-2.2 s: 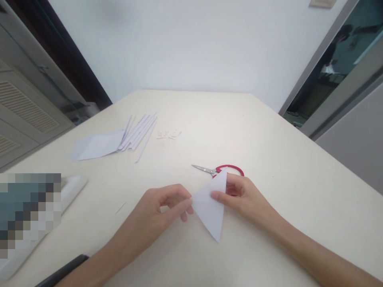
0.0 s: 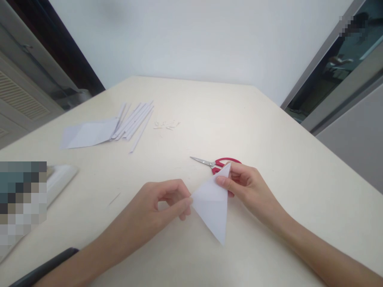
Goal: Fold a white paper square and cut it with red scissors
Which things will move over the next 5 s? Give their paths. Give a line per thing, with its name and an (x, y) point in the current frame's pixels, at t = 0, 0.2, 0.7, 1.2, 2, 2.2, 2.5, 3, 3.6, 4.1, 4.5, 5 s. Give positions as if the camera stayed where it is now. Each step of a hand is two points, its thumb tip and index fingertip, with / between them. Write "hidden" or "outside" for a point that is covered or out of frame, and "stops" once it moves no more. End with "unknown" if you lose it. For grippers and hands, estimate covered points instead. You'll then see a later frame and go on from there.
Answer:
white paper folded into a triangle: (214, 202) (213, 201) (215, 203) (214, 208) (199, 176) (193, 170) (199, 176) (206, 185) (202, 193) (209, 204) (207, 207) (213, 220)
left hand: (192, 201)/(186, 214) (192, 199)/(188, 213) (192, 202)/(188, 216) (193, 205)/(188, 218) (174, 174)/(177, 174) (174, 171)/(178, 174) (182, 182)/(185, 183) (191, 187)/(190, 175) (194, 198)/(201, 200) (195, 208)/(201, 211) (195, 211)/(202, 218) (195, 217)/(202, 225)
right hand: (215, 178)/(214, 183) (216, 177)/(221, 186) (219, 176)/(233, 187) (225, 168)/(228, 190) (228, 171)/(211, 180) (221, 178)/(212, 184) (215, 184)/(214, 166) (207, 202)/(195, 190) (202, 202)/(199, 211) (205, 195)/(205, 209) (206, 194)/(213, 209) (205, 198)/(209, 208)

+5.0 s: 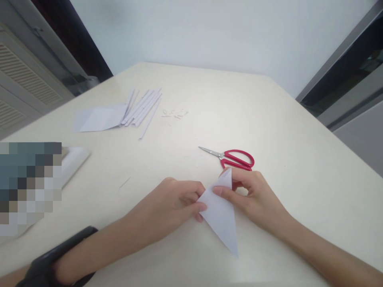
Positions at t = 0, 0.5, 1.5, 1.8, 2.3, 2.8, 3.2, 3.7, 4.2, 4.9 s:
white paper folded into a triangle: (221, 209) (220, 207) (220, 210) (216, 197) (201, 194) (196, 200) (205, 183) (206, 177) (213, 189) (214, 186)
left hand: (203, 205)/(210, 213) (203, 203)/(209, 210) (202, 207)/(208, 214) (204, 197)/(208, 199) (200, 176)/(197, 181) (202, 185)/(203, 184) (201, 197)/(197, 201) (204, 193)/(199, 201) (209, 209)/(211, 209) (212, 216)/(218, 225)
right hand: (214, 187)/(218, 197) (224, 173)/(228, 198) (234, 163)/(227, 181) (222, 176)/(234, 186) (217, 190)/(219, 198) (213, 203)/(223, 209) (215, 190)/(219, 201) (213, 206)/(215, 216) (213, 215)/(209, 228) (217, 212)/(219, 226)

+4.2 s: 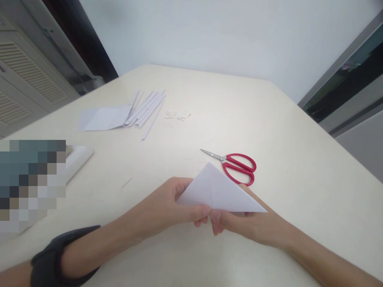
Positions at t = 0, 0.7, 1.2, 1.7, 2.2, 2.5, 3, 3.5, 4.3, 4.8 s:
white paper folded into a triangle: (215, 192) (217, 190) (216, 190) (210, 184) (207, 178) (207, 177) (209, 170) (215, 182) (209, 191) (212, 187)
left hand: (211, 213)/(214, 213) (214, 220)/(220, 230) (214, 214)/(216, 232) (205, 208)/(197, 221) (204, 203)/(196, 217) (203, 201)/(196, 214) (199, 189)/(192, 205) (208, 201)/(202, 214) (213, 212)/(206, 252) (203, 206)/(187, 227)
right hand: (215, 219)/(211, 233) (220, 216)/(222, 230) (217, 221)/(216, 238) (227, 208)/(235, 237) (236, 199)/(245, 231) (241, 197)/(251, 228) (242, 199)/(248, 226) (220, 206)/(218, 240) (213, 204)/(213, 260) (217, 199)/(215, 253)

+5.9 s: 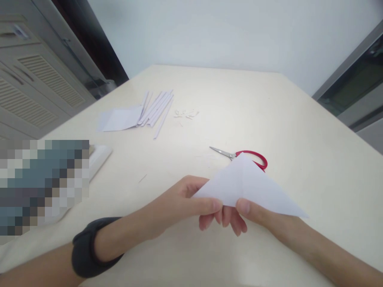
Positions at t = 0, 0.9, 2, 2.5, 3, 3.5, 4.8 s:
white paper folded into a triangle: (244, 187) (290, 192) (293, 205) (288, 217) (276, 232) (259, 238) (265, 241)
left hand: (228, 204)/(220, 222) (219, 183)/(224, 178) (216, 184)/(224, 172) (215, 186)/(225, 171) (217, 186)/(227, 172) (219, 192)/(231, 172) (219, 190)/(232, 173)
right hand: (230, 198)/(233, 230) (236, 184)/(237, 197) (246, 183)/(255, 201) (250, 184)/(247, 193) (248, 189)/(251, 205) (243, 188)/(252, 209) (242, 193)/(245, 203)

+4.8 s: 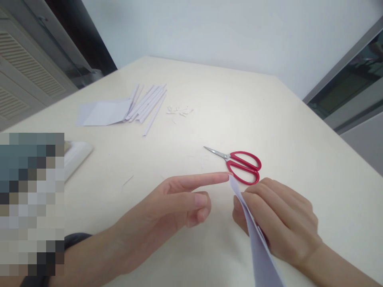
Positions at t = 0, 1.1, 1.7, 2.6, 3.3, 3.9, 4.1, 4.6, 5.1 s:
white paper folded into a triangle: (260, 251) (302, 227) (300, 196) (258, 208) (250, 203) (249, 195) stops
left hand: (213, 197)/(227, 178) (217, 193)/(217, 200) (206, 198)/(204, 200) (223, 226)/(211, 207) (229, 227)/(212, 208) (230, 241)/(223, 218) (234, 238)/(228, 219) (235, 240)/(223, 218) (233, 239)/(222, 221)
right hand: (237, 198)/(240, 210) (240, 193)/(247, 217) (240, 211)/(255, 223) (217, 241)/(220, 247) (223, 236)/(229, 244) (221, 234)/(224, 234) (222, 231)/(226, 236) (224, 234)/(228, 233) (224, 235)/(227, 238)

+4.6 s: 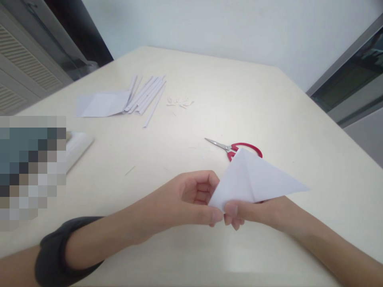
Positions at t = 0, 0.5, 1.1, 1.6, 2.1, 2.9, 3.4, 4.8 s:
white paper folded into a triangle: (250, 181) (249, 182) (250, 178) (247, 172) (247, 169) (246, 170) (247, 170) (254, 166)
left hand: (235, 223)/(223, 205) (233, 222)/(222, 207) (236, 213)/(222, 198) (227, 201)/(217, 196) (223, 200)/(216, 196) (224, 197)/(216, 195) (224, 198)/(215, 197) (219, 196)/(214, 192)
right hand: (224, 219)/(228, 218) (224, 220)/(227, 222) (220, 205)/(229, 214) (222, 192)/(229, 206) (220, 191)/(227, 205) (222, 189)/(228, 203) (222, 191)/(227, 204) (228, 184)/(234, 201)

